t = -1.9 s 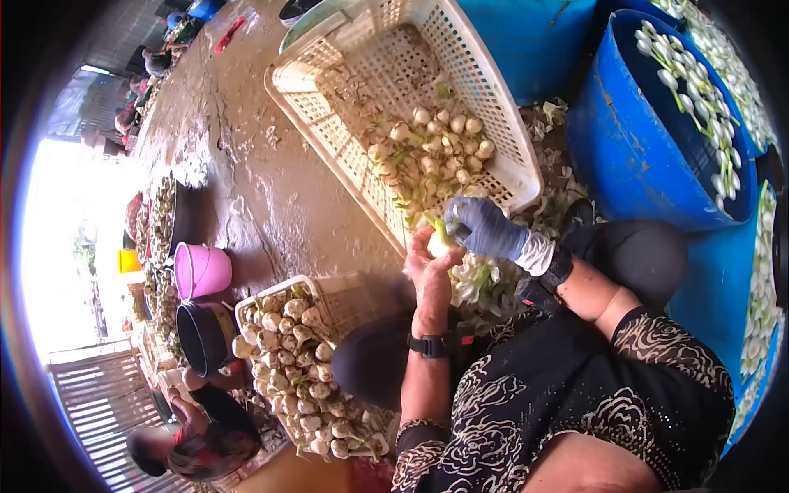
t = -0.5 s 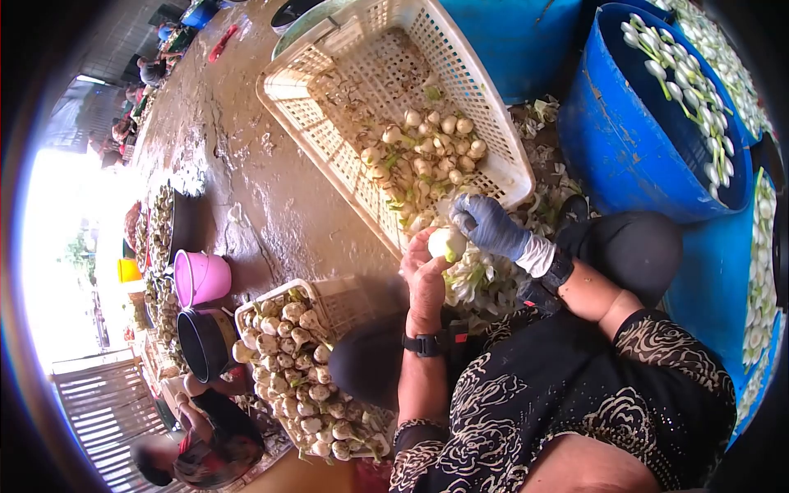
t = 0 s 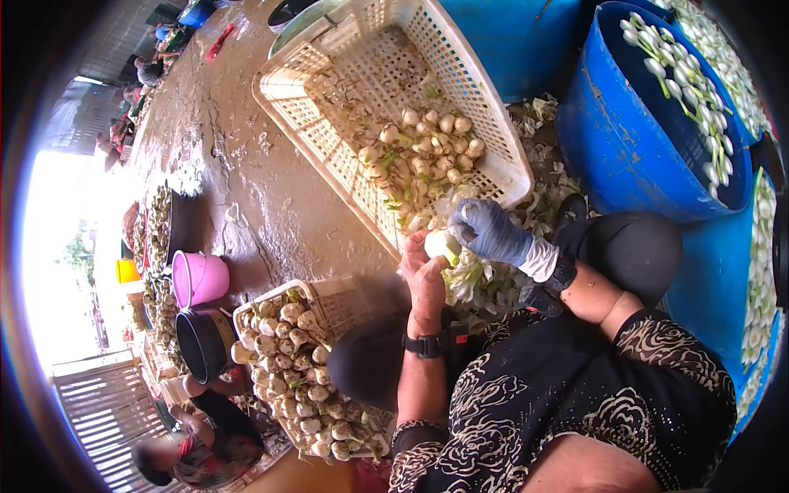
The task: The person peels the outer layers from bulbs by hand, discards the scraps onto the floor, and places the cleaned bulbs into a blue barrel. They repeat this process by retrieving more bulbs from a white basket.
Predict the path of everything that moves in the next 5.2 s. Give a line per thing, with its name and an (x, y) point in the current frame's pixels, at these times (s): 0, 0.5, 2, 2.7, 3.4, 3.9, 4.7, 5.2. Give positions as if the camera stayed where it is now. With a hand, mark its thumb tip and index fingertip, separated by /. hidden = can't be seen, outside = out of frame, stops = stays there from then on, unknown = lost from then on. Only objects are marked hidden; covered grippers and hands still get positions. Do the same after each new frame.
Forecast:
white garlic bulb with green stem: (441, 245) (419, 248) hidden hidden hidden hidden hidden hidden
white garlic bulb with green stem: hidden hidden (373, 165) (416, 235) (410, 240) (425, 228) (439, 247) (453, 248)
left hand: (442, 252)/(432, 231) (414, 247)/(419, 228) (390, 234)/(399, 229) (434, 243)/(399, 230) (386, 252)/(398, 231) (402, 242)/(416, 224) (453, 252)/(440, 229) (460, 262)/(443, 231)
right hand: (456, 226)/(452, 220) (459, 239)/(455, 240) (370, 154)/(369, 158) (407, 218)/(418, 218) (439, 244)/(439, 234) (446, 222)/(457, 214) (447, 237)/(435, 228) (458, 206)/(460, 196)

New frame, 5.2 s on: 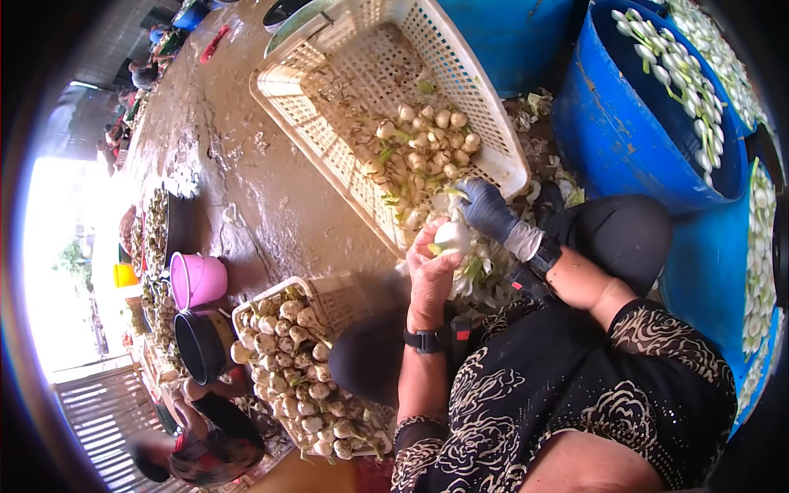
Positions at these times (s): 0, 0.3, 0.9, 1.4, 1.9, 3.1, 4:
white garlic bulb with green stem: (451, 238) (435, 233) (446, 234) (439, 233) (433, 234) (427, 72) hidden
left hand: (459, 251)/(441, 221) (441, 248)/(428, 215) (455, 243)/(433, 219) (445, 244)/(428, 221) (442, 241)/(424, 221) (397, 111)/(441, 97) unknown
right hand: (455, 198)/(457, 188) (462, 248)/(459, 238) (457, 217)/(453, 210) (460, 217)/(457, 211) (454, 230)/(457, 221) (474, 279)/(476, 273) (468, 263)/(479, 262)

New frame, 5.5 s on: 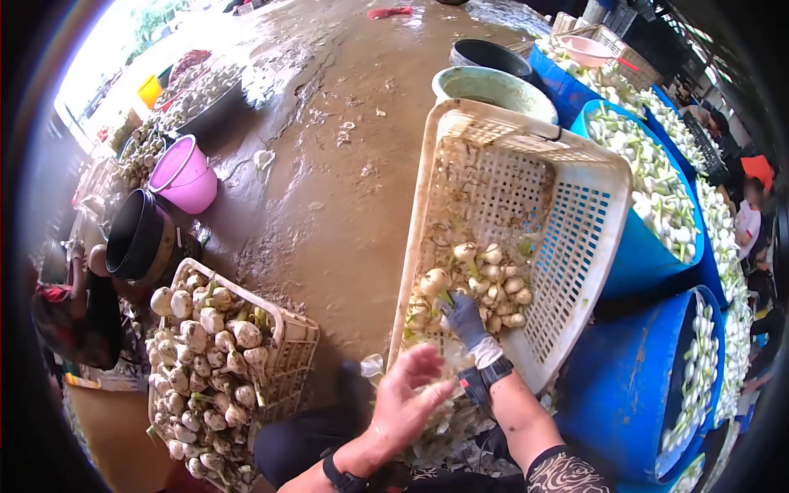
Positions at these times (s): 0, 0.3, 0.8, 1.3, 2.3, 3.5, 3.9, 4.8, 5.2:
white garlic bulb with green stem: (435, 282) (446, 371) (482, 425) (480, 423) (470, 417) (475, 422) (480, 427) (482, 425) (493, 447)
left hand: (449, 382)/(437, 353) (434, 367)/(442, 356) (486, 446)/(482, 416) (480, 449)/(471, 410) (476, 425)/(482, 409) (480, 439)/(478, 406) (488, 447)/(483, 414) (495, 443)/(477, 407) (487, 462)/(497, 427)
right hand: (436, 303)/(443, 301) (469, 382)/(474, 354) (501, 406)/(486, 412) (494, 417)/(485, 415) (494, 422)/(499, 409) (503, 429)/(509, 419) (505, 416)/(509, 413) (502, 428)/(508, 419) (520, 395)/(516, 393)

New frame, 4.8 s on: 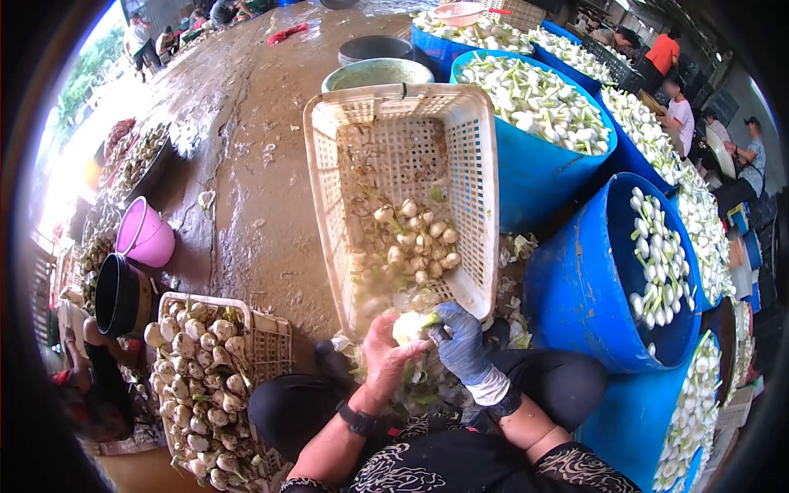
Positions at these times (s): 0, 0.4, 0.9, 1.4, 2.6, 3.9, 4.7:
white garlic bulb with green stem: (411, 328) (417, 338) (407, 328) (380, 325) (437, 302) hidden hidden
white garlic bulb with green stem: hidden hidden hidden hidden hidden (372, 292) (392, 317)
left hand: (426, 340)/(403, 315) (413, 351)/(418, 321) (406, 332)/(400, 311) (365, 326)/(365, 314) (386, 316)/(387, 306) (382, 306)/(363, 284) (398, 327)/(380, 303)
right hand: (430, 327)/(431, 316) (440, 297)/(438, 298) (425, 320)/(430, 315) (425, 325)/(434, 309) (457, 308)/(433, 286) (384, 293)/(378, 275) (414, 309)/(414, 303)

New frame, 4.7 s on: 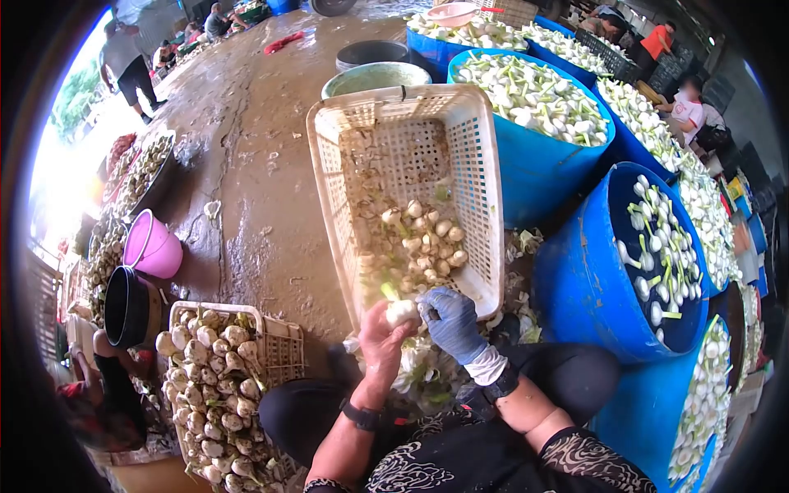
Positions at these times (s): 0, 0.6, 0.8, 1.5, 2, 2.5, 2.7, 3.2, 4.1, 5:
white garlic bulb with green stem: (402, 313) (406, 317) (408, 319) (413, 319) (420, 326) (416, 324) (411, 320) (409, 323) (418, 324) (422, 328)
left hand: (408, 323)/(390, 300) (410, 324)/(393, 303) (412, 324)/(398, 304) (418, 330)/(403, 304) (438, 341)/(410, 306) (402, 323)/(404, 309) (415, 322)/(412, 311) (424, 331)/(413, 309) (433, 337)/(414, 307) (430, 342)/(421, 314)
right hand: (424, 305)/(424, 298) (428, 309)/(425, 302) (433, 302)/(433, 295) (440, 297)/(440, 293) (419, 310)/(423, 304) (435, 317)/(432, 306) (429, 316)/(428, 307) (428, 317)/(425, 313) (432, 324)/(430, 314) (442, 316)/(441, 307)

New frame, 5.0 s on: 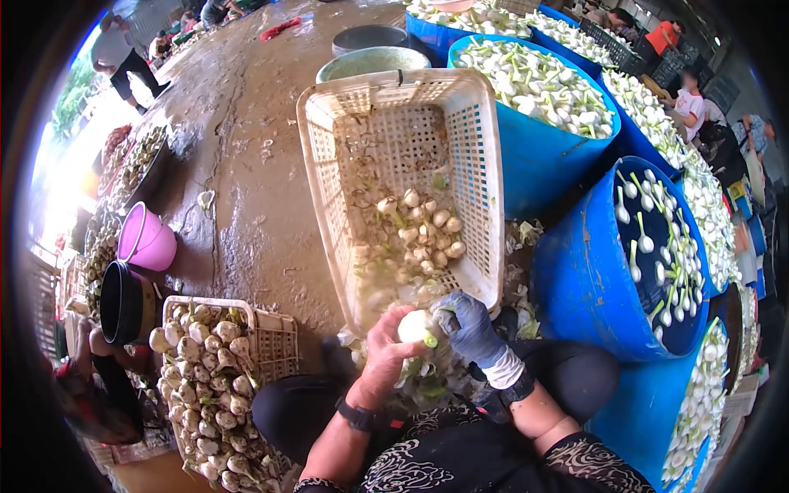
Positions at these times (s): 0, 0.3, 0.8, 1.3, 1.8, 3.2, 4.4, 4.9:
white garlic bulb with green stem: (417, 328) (414, 326) (420, 330) (418, 328) (409, 329) (400, 331) (410, 348) (395, 347)
left hand: (426, 344)/(416, 314) (422, 340)/(410, 311) (424, 342)/(416, 314) (429, 344)/(413, 311) (398, 328)/(415, 313) (420, 333)/(415, 316) (413, 336)/(407, 335) (400, 326)/(401, 313)
right hand: (438, 316)/(437, 306) (441, 318)/(442, 306) (442, 307)/(442, 302) (442, 319)/(440, 316) (445, 323)/(437, 309) (452, 307)/(452, 309) (427, 330)/(430, 325) (424, 351)/(424, 348)

